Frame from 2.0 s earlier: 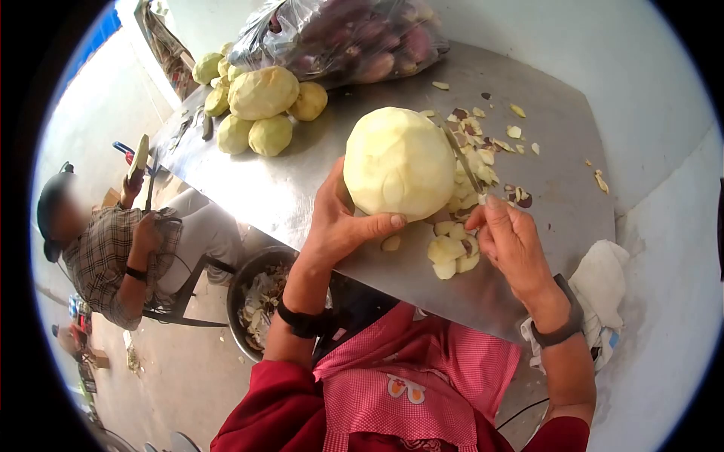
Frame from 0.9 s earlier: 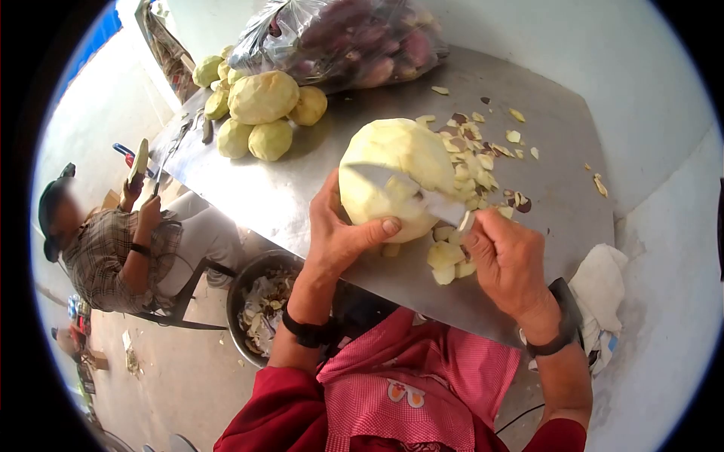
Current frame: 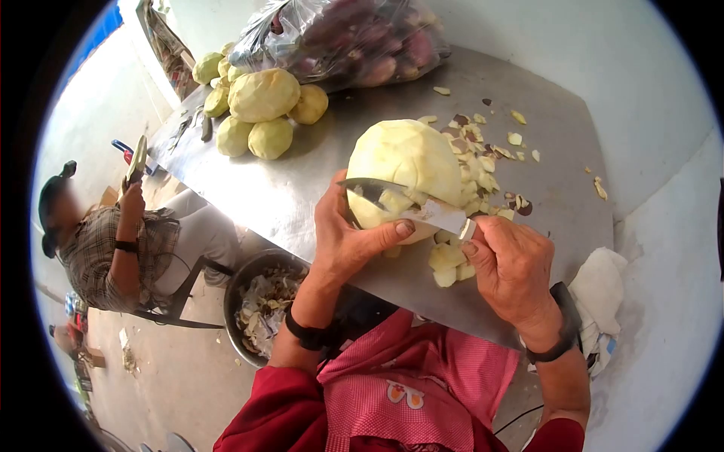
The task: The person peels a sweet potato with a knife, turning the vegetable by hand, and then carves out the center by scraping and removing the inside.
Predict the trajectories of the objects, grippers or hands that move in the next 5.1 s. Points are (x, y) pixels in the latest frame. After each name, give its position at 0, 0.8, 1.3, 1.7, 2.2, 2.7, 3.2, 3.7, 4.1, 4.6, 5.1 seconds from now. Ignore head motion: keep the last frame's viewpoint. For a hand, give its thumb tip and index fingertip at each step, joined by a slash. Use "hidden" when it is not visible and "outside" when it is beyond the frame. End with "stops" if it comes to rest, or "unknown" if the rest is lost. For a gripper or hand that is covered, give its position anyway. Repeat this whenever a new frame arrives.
large peeled sweet potato: (404, 180) (403, 184) (401, 182) (399, 183) (397, 184) (402, 185) (411, 195) (405, 188) (419, 191) (418, 188) (416, 194)
kitchen knife: (425, 210) (479, 189) (449, 182) (429, 202) (469, 163) (474, 176) (443, 195) (465, 167) (430, 213) (443, 194) (468, 171)
left hand: (413, 224)/(378, 163) (414, 236)/(381, 165) (411, 236)/(376, 167) (411, 239)/(376, 169) (408, 238)/(373, 169) (412, 237)/(377, 171) (416, 256)/(382, 185) (416, 246)/(377, 182) (426, 249)/(392, 194) (429, 245)/(385, 184) (422, 246)/(386, 190)
right hand: (462, 235)/(480, 229) (499, 200)/(483, 230) (481, 220)/(484, 228) (463, 236)/(476, 233) (495, 201)/(500, 202) (488, 206)/(499, 213) (480, 228)/(491, 227) (493, 207)/(498, 212) (462, 244)/(478, 235) (473, 227)/(491, 223) (495, 208)/(499, 217)

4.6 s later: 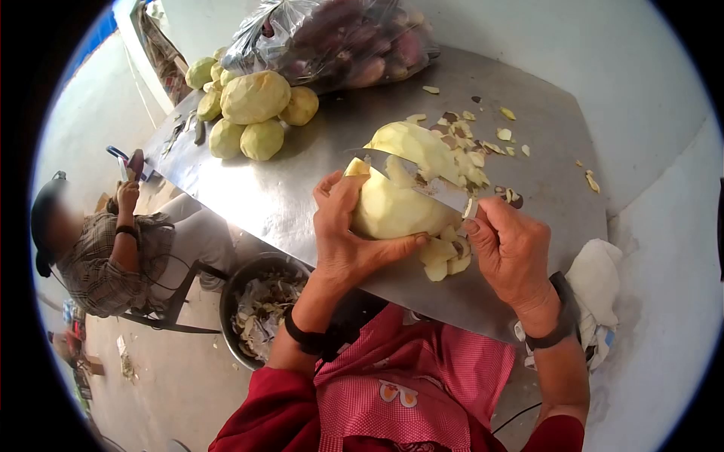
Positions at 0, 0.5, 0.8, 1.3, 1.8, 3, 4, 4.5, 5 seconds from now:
large peeled sweet potato: (406, 182) (404, 188) (407, 188) (381, 166) (381, 154) (392, 163) (391, 165) (387, 164) (342, 163)
kitchen knife: (430, 186) (455, 163) (433, 183) (459, 163) (427, 184) (458, 157) (463, 160) (463, 163) (463, 155)
left hand: (419, 238)/(373, 178) (412, 240)/(374, 184) (420, 244)/(382, 187) (396, 191)/(364, 155) (396, 182)/(362, 144) (401, 209)/(364, 162) (404, 214)/(364, 165) (401, 210)/(364, 160) (332, 174)/(322, 149)
right hand: (461, 217)/(480, 214) (483, 198)/(488, 208) (469, 214)/(484, 218) (484, 192)/(487, 205) (461, 209)/(473, 212) (490, 186)/(498, 199) (488, 186)/(494, 200) (486, 188)/(492, 205) (489, 188)/(480, 206)

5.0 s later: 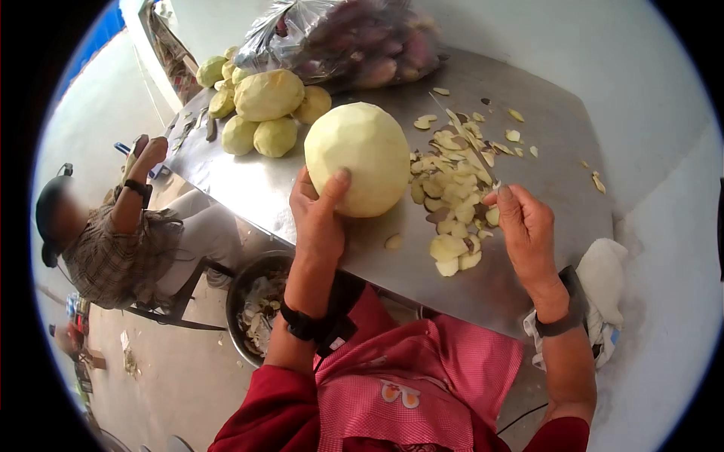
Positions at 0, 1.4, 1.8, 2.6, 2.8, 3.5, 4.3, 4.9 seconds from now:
large peeled sweet potato: (358, 158) (351, 145) (360, 145) (351, 145) (352, 145) (353, 145) (352, 139) (365, 131)
kitchen knife: (474, 153) (428, 180) (434, 195) (448, 205) (411, 245) (436, 207) (473, 194) (450, 218)
left hand: (349, 168)/(338, 145) (339, 161)/(339, 147) (349, 165)/(343, 147) (300, 155)/(334, 144) (290, 159)/(327, 144) (279, 160)/(333, 151) (331, 148)/(336, 143) (388, 148)/(360, 138)
right hand: (499, 184)/(490, 202) (458, 203)/(469, 214) (470, 209)/(485, 223) (478, 226)/(499, 237) (445, 246)/(468, 253) (464, 222)/(490, 235) (500, 197)/(504, 212) (486, 221)/(501, 230)

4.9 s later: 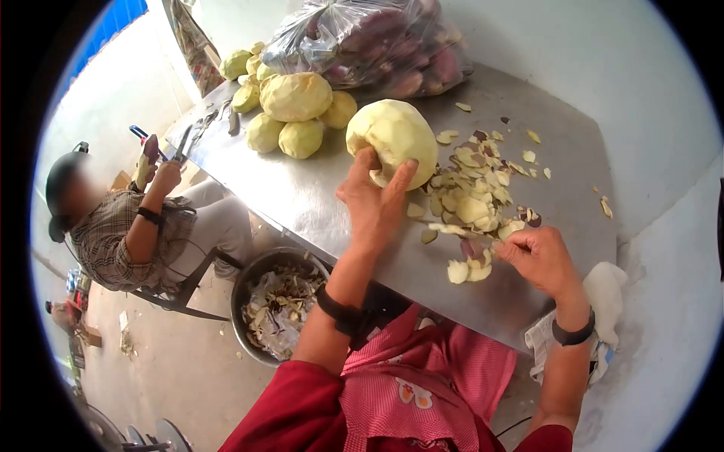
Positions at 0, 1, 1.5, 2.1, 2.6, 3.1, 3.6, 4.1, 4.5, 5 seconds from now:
large peeled sweet potato: (393, 144) (393, 145) (392, 146) (389, 146) (399, 163) (411, 163) (379, 151) (384, 159) (425, 176) (422, 172)
kitchen knife: (466, 233) (450, 228) (478, 253) (485, 256) (493, 205) (466, 127) (474, 178) (471, 190) (490, 143) (436, 184)
left hand: (413, 162)/(386, 149) (396, 156)/(387, 144) (400, 158)/(387, 145) (401, 160)/(388, 147) (404, 177)/(388, 157) (441, 207)/(410, 164) (380, 153)/(368, 144) (378, 164)/(366, 152) (439, 222)/(427, 176) (444, 220)/(417, 176)
right hand: (499, 238)/(511, 247) (481, 233)/(498, 247) (513, 253)/(523, 257) (520, 252)/(531, 260) (520, 206)/(518, 228) (496, 146)/(488, 176) (500, 185)/(503, 209) (500, 198)/(514, 217) (511, 170)/(517, 184) (462, 207)/(477, 204)

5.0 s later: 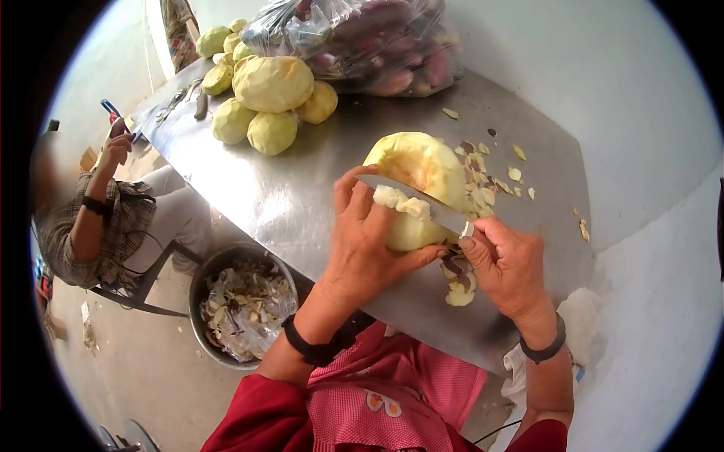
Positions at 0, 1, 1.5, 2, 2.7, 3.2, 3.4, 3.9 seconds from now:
large peeled sweet potato: (414, 190) (413, 188) (415, 191) (422, 195) (429, 198) (407, 191) (405, 191) (419, 199)
kitchen knife: (430, 207) (424, 210) (444, 192) (490, 178) (492, 161) (471, 168) (472, 176) (485, 210)
left hand: (431, 244)/(409, 196) (427, 237)/(415, 195) (435, 241)/(415, 196) (436, 252)/(425, 200) (431, 245)/(416, 203) (410, 236)/(405, 192) (423, 238)/(379, 157) (422, 250)/(382, 155)
right hand: (457, 236)/(472, 233) (448, 239)/(473, 244) (465, 223)/(489, 229) (509, 195)/(507, 214) (485, 213)/(498, 187) (487, 206)/(484, 210) (494, 205)/(485, 217) (533, 239)/(518, 221)

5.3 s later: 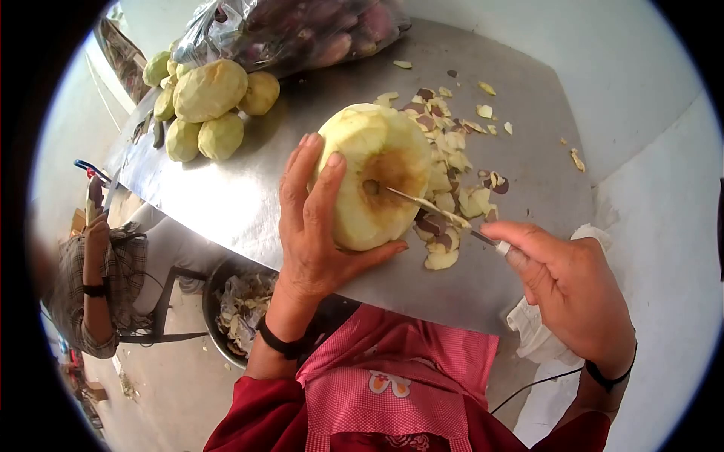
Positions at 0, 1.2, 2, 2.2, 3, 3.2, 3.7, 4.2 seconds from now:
large peeled sweet potato: (371, 176) (382, 176) (385, 176) (386, 176) (386, 172) stops
kitchen knife: (450, 218) (457, 218) (452, 229) (454, 228) (461, 239) (461, 236) (440, 225) (425, 227)
left hand: (395, 238)/(339, 152) (389, 233)/(378, 160) (390, 235)/(378, 162) (392, 233)/(384, 162) (376, 242)/(365, 152) (377, 243)/(364, 150) (383, 244)/(365, 152) (395, 227)/(356, 144)
right hand: (515, 250)/(489, 227) (510, 248)/(494, 223) (508, 263)/(491, 238) (501, 258)/(486, 233) (519, 267)/(501, 243) (523, 268)/(504, 242) (503, 254)/(477, 229) (476, 268)/(452, 236)

